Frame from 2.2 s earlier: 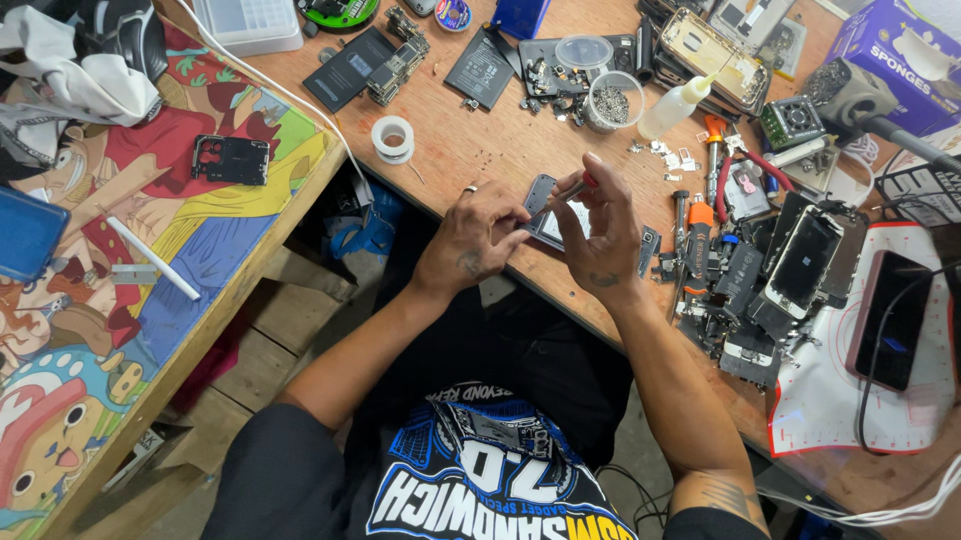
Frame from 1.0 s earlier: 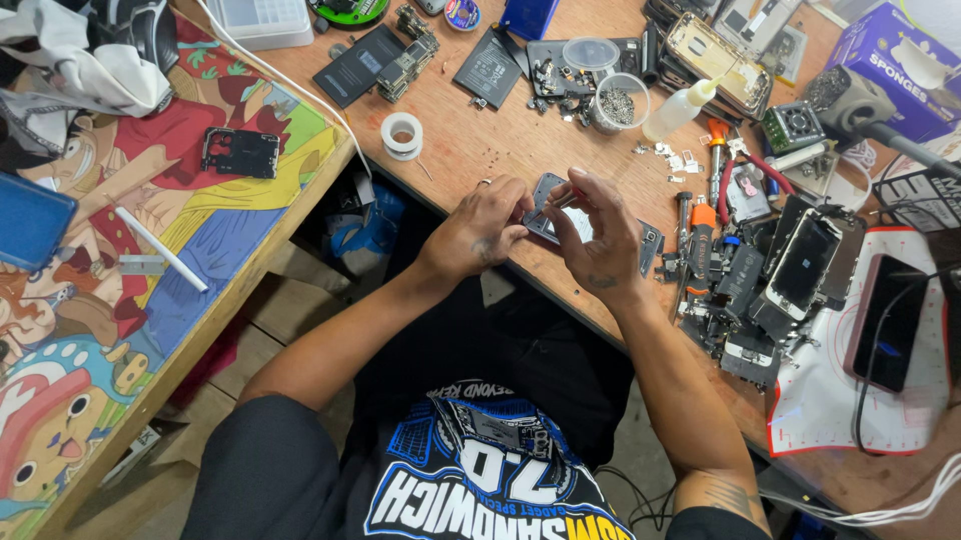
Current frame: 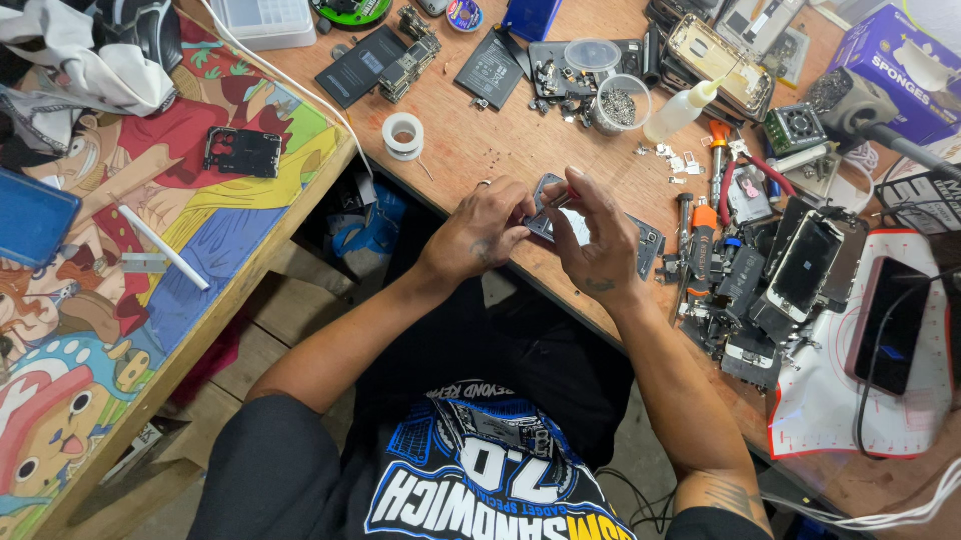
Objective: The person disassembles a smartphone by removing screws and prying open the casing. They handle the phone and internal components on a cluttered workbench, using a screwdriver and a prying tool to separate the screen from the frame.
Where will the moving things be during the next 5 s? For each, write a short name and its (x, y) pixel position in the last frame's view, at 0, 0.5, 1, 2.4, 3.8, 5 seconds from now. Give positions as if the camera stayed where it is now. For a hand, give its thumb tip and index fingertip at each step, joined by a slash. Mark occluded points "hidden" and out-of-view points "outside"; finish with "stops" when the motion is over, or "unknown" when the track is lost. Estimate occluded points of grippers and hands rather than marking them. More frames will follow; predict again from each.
red-capped precision screwdriver: (559, 201) (558, 201) (555, 205) (578, 195) stops
left hand: (528, 232)/(524, 216) (530, 230)/(527, 210) (527, 228)/(524, 214) (526, 225)/(539, 200) (524, 221)/(524, 216) (527, 236)/(528, 220)
right hand: (549, 215)/(570, 170) (549, 216)/(570, 171) (544, 224)/(562, 179) (569, 206)/(599, 163) (570, 201)/(599, 159) (569, 200)/(600, 154)

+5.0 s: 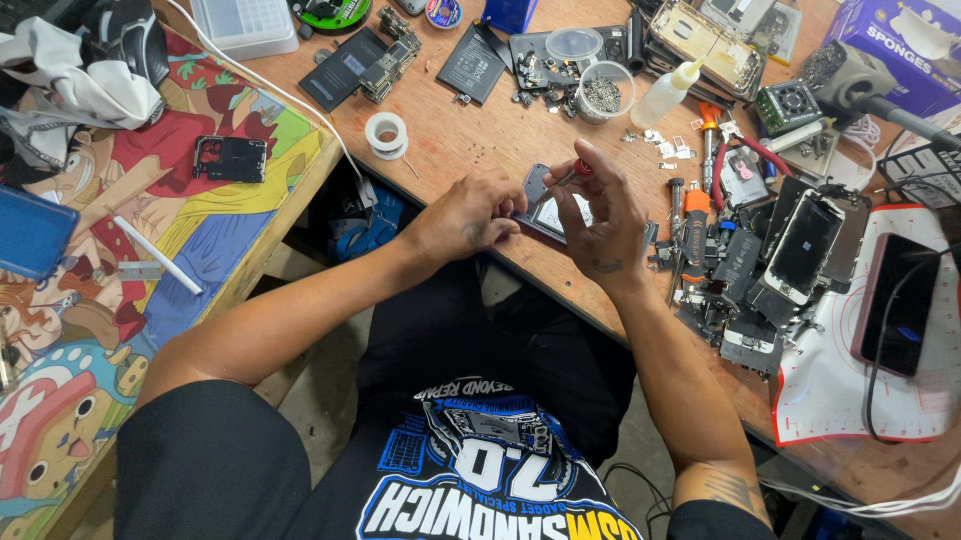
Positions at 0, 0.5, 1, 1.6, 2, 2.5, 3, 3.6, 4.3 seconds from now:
opened dark smartphone with white battery: (581, 214) (581, 214) (581, 214) (583, 222) (579, 217) (579, 233) stops
red-capped precision screwdriver: (562, 180) (576, 176) (598, 169) (671, 149) (673, 150) (631, 166) (623, 172) (623, 180) (614, 182)
left hand: (518, 230)/(518, 214) (496, 182)/(494, 188) (470, 136)/(487, 129) (560, 260)/(573, 186) (578, 266)/(546, 195) (583, 260)/(560, 203) (587, 257)/(579, 213) (586, 260)/(582, 213) (598, 212)/(582, 188)
right hand: (555, 191)/(582, 144) (570, 184)/(601, 137) (595, 172)/(632, 127) (670, 147)/(732, 112) (672, 148)/(735, 108) (627, 170)/(658, 130) (617, 174)/(650, 134) (616, 178)/(651, 142) (614, 182)/(641, 148)

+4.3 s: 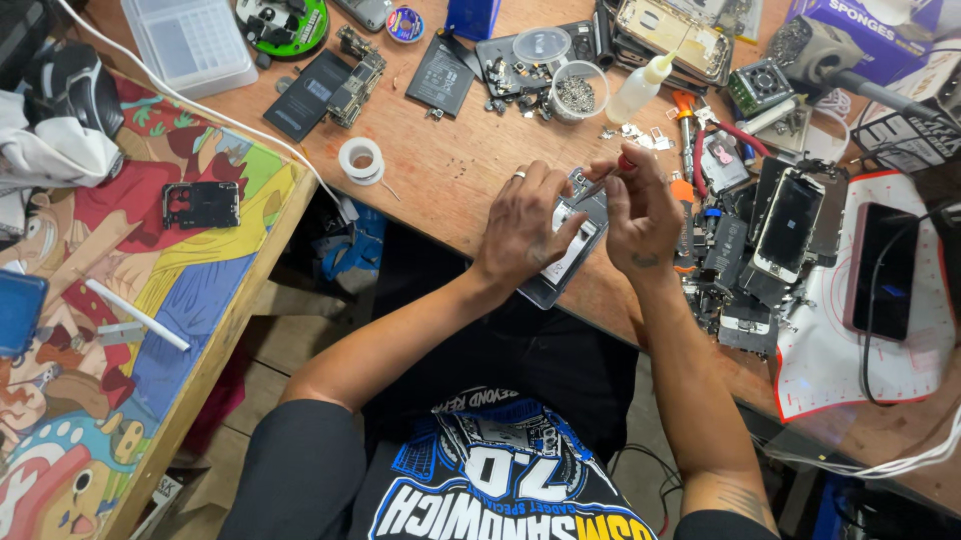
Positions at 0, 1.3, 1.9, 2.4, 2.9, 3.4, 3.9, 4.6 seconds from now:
red-capped precision screwdriver: (599, 183) (616, 178) (634, 176) (634, 179) (629, 179) (614, 181) stops
left hand: (585, 216)/(567, 191) (590, 219)/(580, 189) (580, 194)/(570, 204) (576, 199)/(578, 197) (568, 198)/(569, 189) (567, 207)/(572, 191) stops
right hand: (599, 183)/(624, 146) (624, 177)/(649, 143) (638, 176)/(670, 141) (637, 179)/(665, 142) (634, 179)/(663, 146) (619, 178)/(647, 146) (617, 180)/(646, 146) (612, 182)/(638, 149)

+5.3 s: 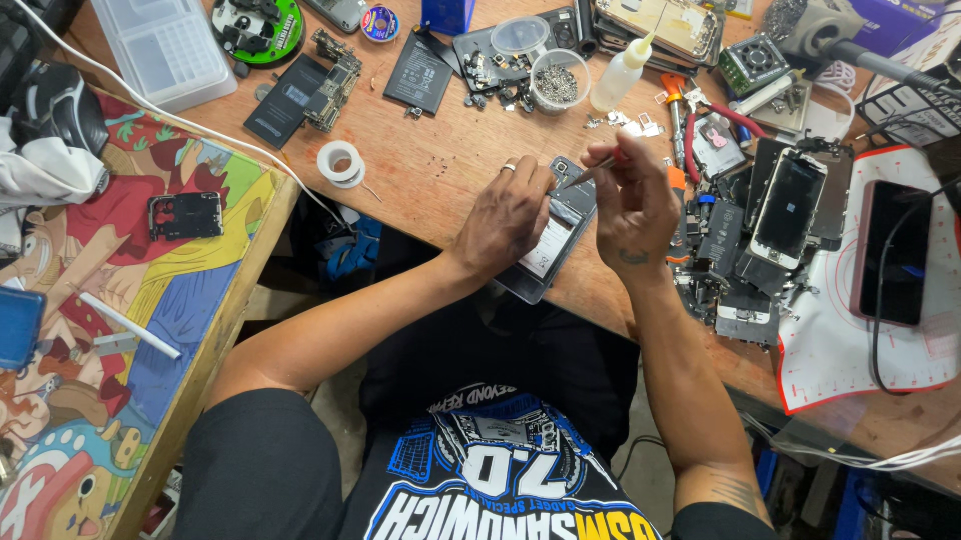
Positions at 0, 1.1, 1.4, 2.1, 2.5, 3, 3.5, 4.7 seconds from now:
red-capped precision screwdriver: (587, 174) (611, 167) (616, 166) (603, 172) (605, 171) (604, 161) (567, 157) (555, 156)
left hand: (545, 203)/(546, 187) (556, 188)/(560, 185) (544, 181)/(552, 183) (448, 163)/(445, 159) (432, 163)/(435, 159) (471, 165)/(471, 158) (537, 200)/(525, 185) (536, 199)/(527, 193)
right hand: (593, 174)/(619, 135) (607, 171)/(639, 132) (616, 166)/(648, 129) (604, 168)/(634, 130) (607, 166)/(638, 129) (602, 160)/(636, 123) (568, 155)/(588, 117) (555, 146)/(563, 111)

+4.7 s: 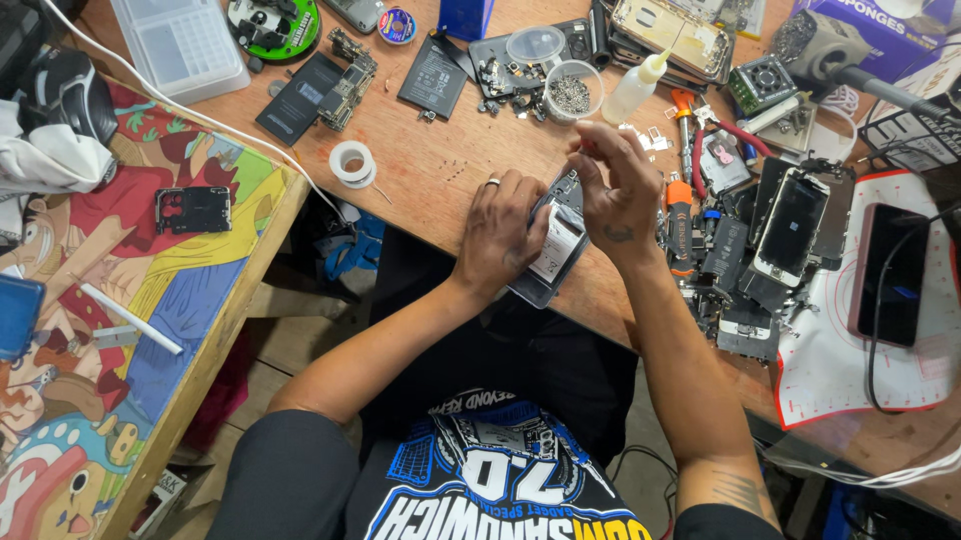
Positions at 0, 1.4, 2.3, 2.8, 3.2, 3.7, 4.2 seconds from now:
red-capped precision screwdriver: (571, 165) (576, 158) (580, 156) (588, 153) (603, 149) stops
left hand: (549, 206)/(539, 200) (544, 186)/(553, 174) (542, 184)/(554, 167) (556, 186)/(555, 176) (556, 177)/(543, 184) (513, 157)/(501, 171) (467, 171)/(452, 172)
right hand: (570, 155)/(581, 120) (571, 163)/(596, 121) (567, 162)/(600, 116) (584, 156)/(621, 108) (596, 149)/(637, 104) (597, 145)/(632, 103) (592, 144)/(624, 99)

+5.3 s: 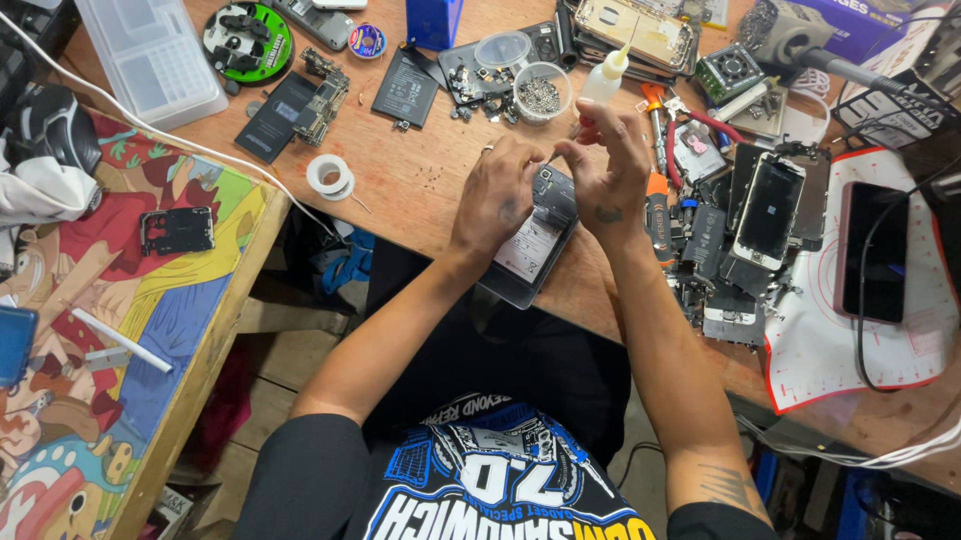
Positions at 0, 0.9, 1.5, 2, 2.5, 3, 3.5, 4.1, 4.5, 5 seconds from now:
red-capped precision screwdriver: (568, 143) (570, 138) (571, 136) (569, 138) (583, 137) (590, 132) (592, 135) (589, 136) (592, 137) (584, 141)
left hand: (538, 162)/(540, 158) (539, 168)/(545, 155) (538, 168)/(545, 162) (537, 168)/(545, 158) (539, 165)/(544, 157) (549, 153)/(546, 147) (543, 155)/(554, 134) (530, 148)/(526, 144) (540, 154)/(533, 152) (473, 151)/(462, 152)
right hand: (561, 144)/(583, 101) (570, 137)/(589, 94) (568, 139)/(591, 92) (561, 142)/(593, 93) (579, 135)/(611, 90) (584, 134)/(619, 87) (584, 136)/(617, 92) (586, 135)/(620, 91) (586, 134)/(620, 89) (579, 139)/(605, 95)

